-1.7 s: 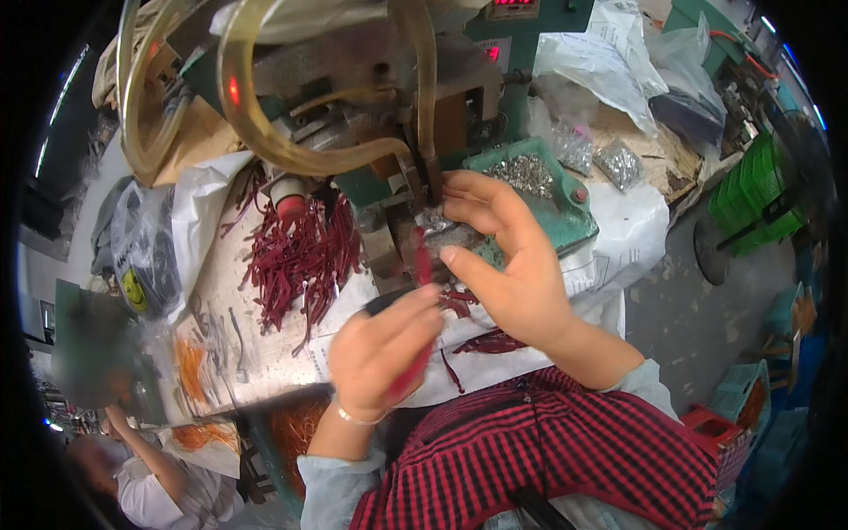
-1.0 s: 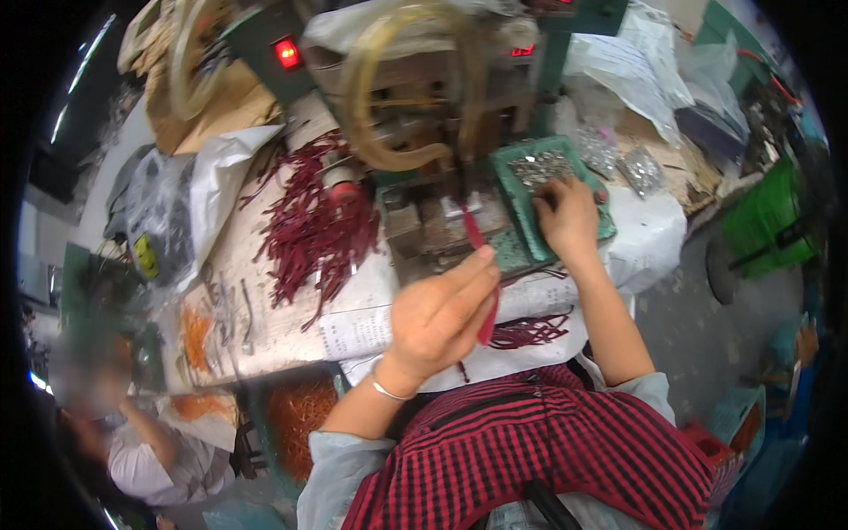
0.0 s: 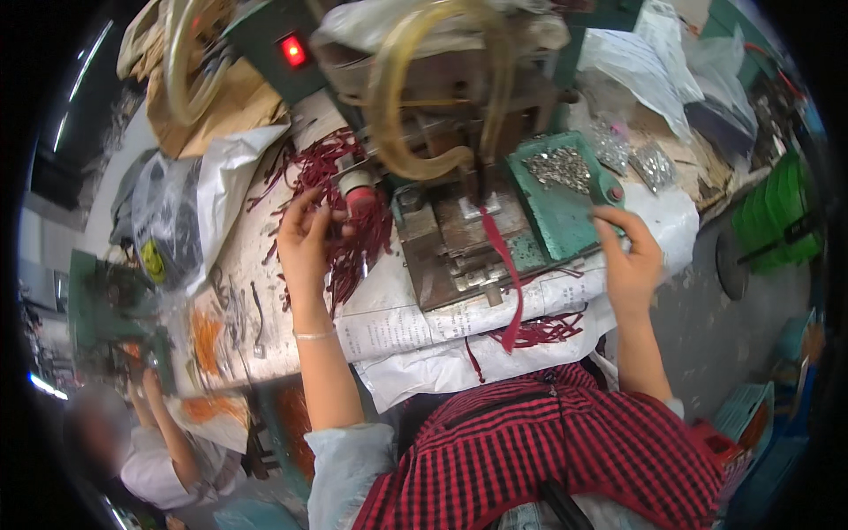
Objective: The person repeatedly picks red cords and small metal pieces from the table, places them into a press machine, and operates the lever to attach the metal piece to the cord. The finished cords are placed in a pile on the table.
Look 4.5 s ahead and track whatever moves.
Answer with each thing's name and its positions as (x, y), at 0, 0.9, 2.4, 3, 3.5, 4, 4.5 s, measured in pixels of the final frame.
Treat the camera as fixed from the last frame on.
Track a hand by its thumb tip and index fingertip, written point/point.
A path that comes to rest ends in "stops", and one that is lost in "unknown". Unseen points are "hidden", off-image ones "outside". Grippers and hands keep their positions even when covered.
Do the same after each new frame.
red cord: hidden hidden hidden (321, 254) (511, 268) stops
left hand: (324, 210)/(322, 194) (505, 262)/(513, 256) (327, 221)/(326, 217) (329, 236)/(329, 236) (518, 265)/(515, 259) (498, 300)/(500, 288) (308, 228)/(313, 223)
right hand: (600, 225)/(598, 214) (541, 173)/(531, 154) (603, 212)/(604, 203) (485, 195)/(499, 153) (590, 166)/(603, 133) (573, 212)/(575, 204) (575, 202)/(568, 189)

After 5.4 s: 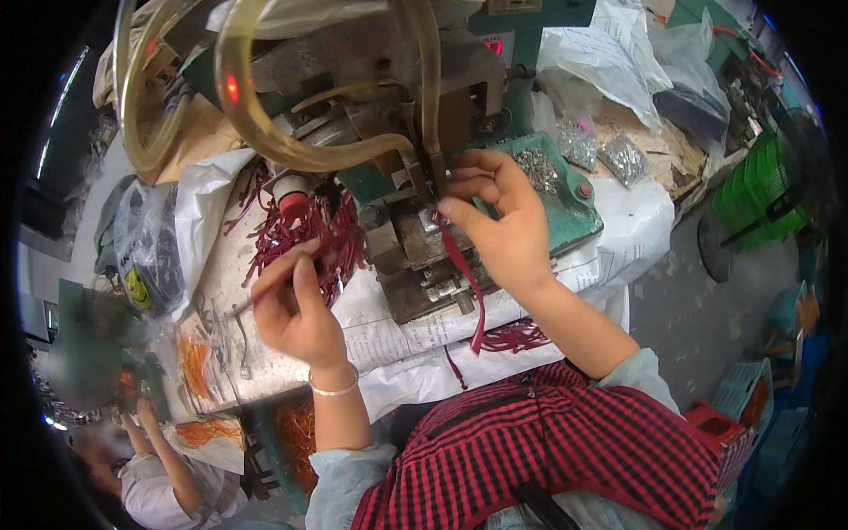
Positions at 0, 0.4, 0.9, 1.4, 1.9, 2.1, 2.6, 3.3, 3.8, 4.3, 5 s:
red cord: (281, 282) (477, 276) (476, 278) (483, 277) (483, 277) (483, 277) hidden hidden hidden hidden hidden
red cord: hidden hidden hidden hidden hidden hidden hidden (473, 278) (496, 277) (496, 277) (459, 280)
left hand: (300, 259)/(293, 248) (477, 267)/(474, 265) (479, 277)/(478, 264) (285, 241)/(282, 237) (314, 256)/(310, 244) (320, 233)/(321, 234) (345, 270)/(329, 270) (474, 266)/(473, 261) (292, 309)/(288, 295) (299, 247)/(301, 240) (310, 248)/(299, 247)
right hand: (443, 207)/(459, 158) (504, 172)/(508, 129) (528, 206)/(535, 198) (545, 185)/(542, 174) (565, 222)/(562, 210) (481, 187)/(478, 170) (445, 214)/(454, 172) (543, 221)/(548, 209) (560, 206)/(561, 199) (600, 232)/(601, 224) (439, 208)/(456, 156)

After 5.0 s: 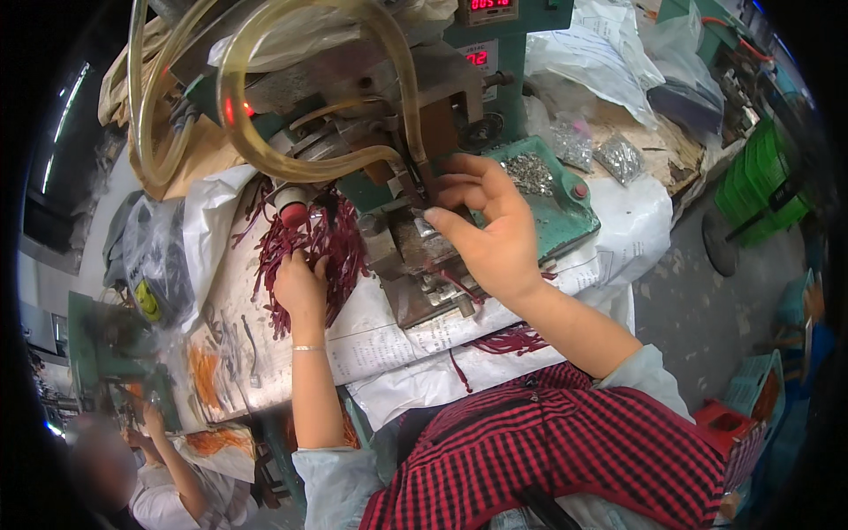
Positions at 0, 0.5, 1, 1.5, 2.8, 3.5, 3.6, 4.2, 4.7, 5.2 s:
red cord: hidden (312, 302) (319, 302) (467, 285) (488, 286) hidden hidden hidden hidden hidden
red cord: hidden hidden hidden hidden hidden (410, 306) (464, 292) (468, 281) (483, 279) (483, 279)
left hand: (314, 261)/(304, 259) (332, 300)/(329, 302) (353, 258)/(347, 247) (456, 267)/(468, 256) (308, 318)/(305, 317) (436, 300)/(418, 294) (472, 289)/(465, 280) (473, 286)/(472, 275) (276, 285)/(271, 281) (290, 250)/(293, 245)
right hand: (432, 215)/(447, 165) (485, 228)/(474, 200) (443, 244)/(418, 219) (553, 208)/(551, 194) (563, 226)/(561, 217) (453, 238)/(450, 179) (473, 247)/(450, 179) (537, 211)/(541, 203) (532, 194)/(531, 181) (542, 220)/(538, 211)

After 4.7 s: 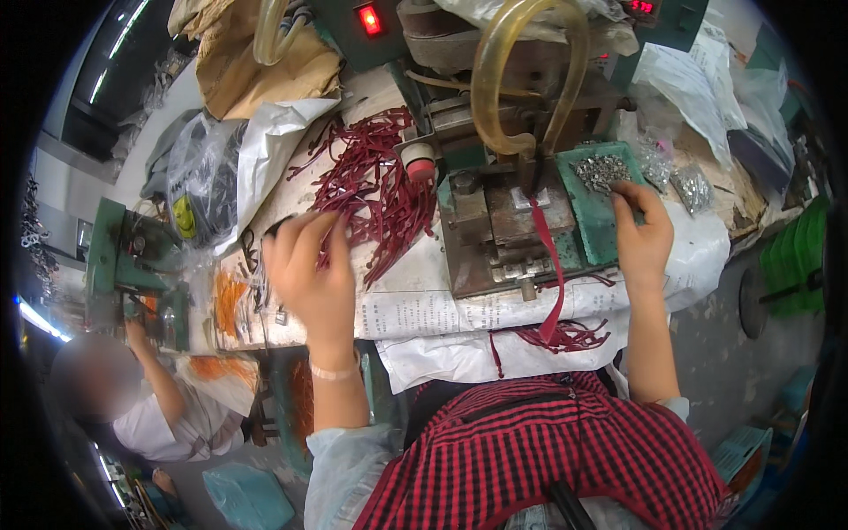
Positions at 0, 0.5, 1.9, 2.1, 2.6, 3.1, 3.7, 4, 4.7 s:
red cord: hidden hidden (487, 255) (559, 268) (552, 273) (559, 271) (559, 271) (559, 271) hidden
left hand: (340, 222)/(336, 216) (357, 191)/(361, 186) (492, 231)/(487, 225) (553, 252)/(560, 249) (554, 254)/(552, 249) (303, 245)/(298, 239) (347, 201)/(350, 196) (378, 224)/(365, 231) (414, 283)/(404, 247)
right hand: (617, 198)/(618, 185) (626, 226)/(624, 217) (572, 218)/(548, 151) (608, 213)/(599, 193) (609, 237)/(612, 227) (620, 212)/(619, 202) (610, 229)/(607, 215) (543, 186)/(563, 145) (623, 218)/(619, 195)

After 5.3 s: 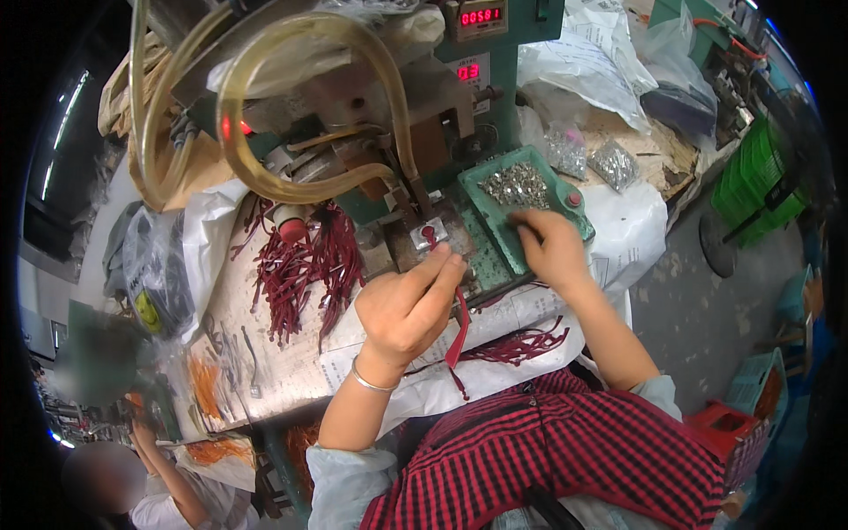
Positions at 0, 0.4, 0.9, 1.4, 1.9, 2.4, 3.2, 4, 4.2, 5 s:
left hand: (449, 270)/(456, 263) (450, 268)/(458, 263) (300, 333)/(294, 328) (337, 294)/(331, 294) (310, 292)/(309, 291) (469, 294)/(465, 285) (434, 345)/(429, 330) (302, 283)/(301, 283) (310, 285)/(313, 276) (490, 326)/(470, 315)
right hand: (526, 228)/(517, 214) (539, 234)/(541, 226) (544, 216)/(542, 208) (577, 234)/(576, 225) (443, 217)/(453, 181) (454, 241)/(449, 175) (535, 229)/(539, 224) (554, 238)/(552, 228) (466, 209)/(462, 199) (502, 213)/(494, 188)

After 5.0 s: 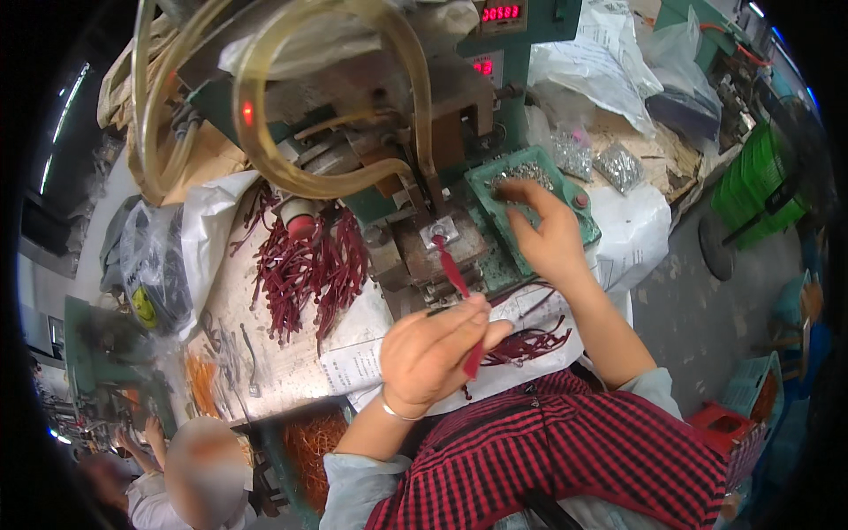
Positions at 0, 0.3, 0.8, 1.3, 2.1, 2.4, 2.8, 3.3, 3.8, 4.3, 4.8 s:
red cord: hidden hidden hidden hidden hidden (313, 287) (284, 257) (469, 299) (473, 299) (484, 294) (484, 294)
left hand: (500, 326)/(482, 316) (510, 308)/(485, 299) (499, 328)/(482, 309) (289, 295)/(285, 284) (303, 256)/(300, 251) (306, 277)/(310, 272) (319, 230)/(316, 222) (473, 276)/(475, 273) (468, 291)/(467, 276) (313, 248)/(316, 240) (300, 249)/(296, 246)
right hand: (513, 213)/(504, 187) (558, 197)/(555, 177) (536, 234)/(536, 227) (547, 227)/(551, 219) (540, 226)/(538, 218) (448, 227)/(457, 197) (439, 228)/(453, 183) (540, 172)/(544, 136) (544, 235)/(548, 228) (540, 210)/(537, 201) (555, 237)/(551, 222)

